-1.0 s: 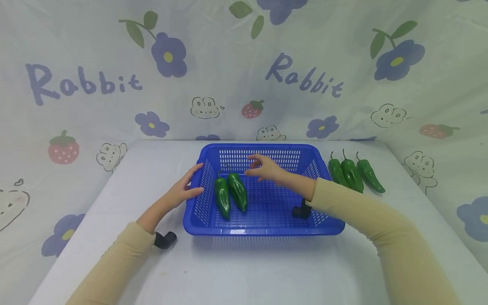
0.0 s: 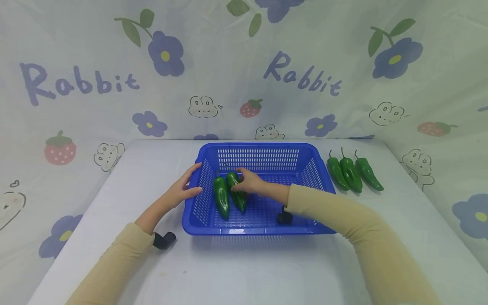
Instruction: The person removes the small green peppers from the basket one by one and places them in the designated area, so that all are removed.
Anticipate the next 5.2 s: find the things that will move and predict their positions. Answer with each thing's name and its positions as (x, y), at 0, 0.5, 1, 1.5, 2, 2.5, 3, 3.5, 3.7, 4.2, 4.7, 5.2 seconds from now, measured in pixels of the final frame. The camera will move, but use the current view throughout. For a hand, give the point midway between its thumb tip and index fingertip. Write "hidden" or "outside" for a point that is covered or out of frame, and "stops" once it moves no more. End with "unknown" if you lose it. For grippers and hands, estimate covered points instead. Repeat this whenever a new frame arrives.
green pepper: (238, 191) (238, 191) (239, 190) (247, 182) (260, 172) (280, 170) (307, 172) (330, 178) (341, 181) (363, 188) (377, 198) (379, 203)
right hand: (225, 181) (225, 182) (226, 180) (236, 172) (250, 161) (271, 156) (299, 157) (323, 163) (335, 165) (359, 174) (372, 184) (376, 192)

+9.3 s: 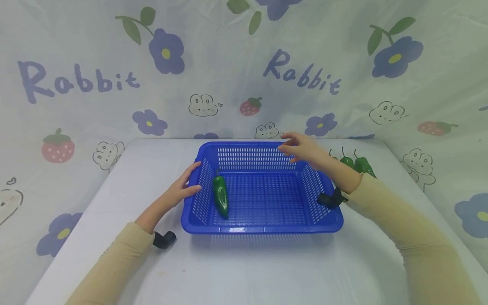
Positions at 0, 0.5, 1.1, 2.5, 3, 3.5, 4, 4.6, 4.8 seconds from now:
green pepper: (220, 196) (220, 196) (220, 196) (220, 201) (226, 199) (235, 193) (246, 191) (282, 188) (295, 188)
right hand: (273, 143) (241, 154) (218, 172) (206, 188) (211, 185) (220, 180) (231, 178) (268, 170) (283, 169)

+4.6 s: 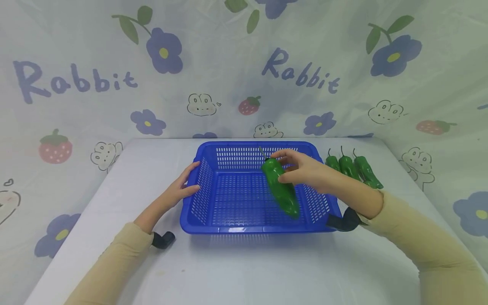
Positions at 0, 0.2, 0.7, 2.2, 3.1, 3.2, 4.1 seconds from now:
green pepper: (281, 187) (294, 187) (335, 185) (368, 210) (364, 219) stops
right hand: (267, 169) (282, 168) (325, 163) (363, 193) (355, 204) stops

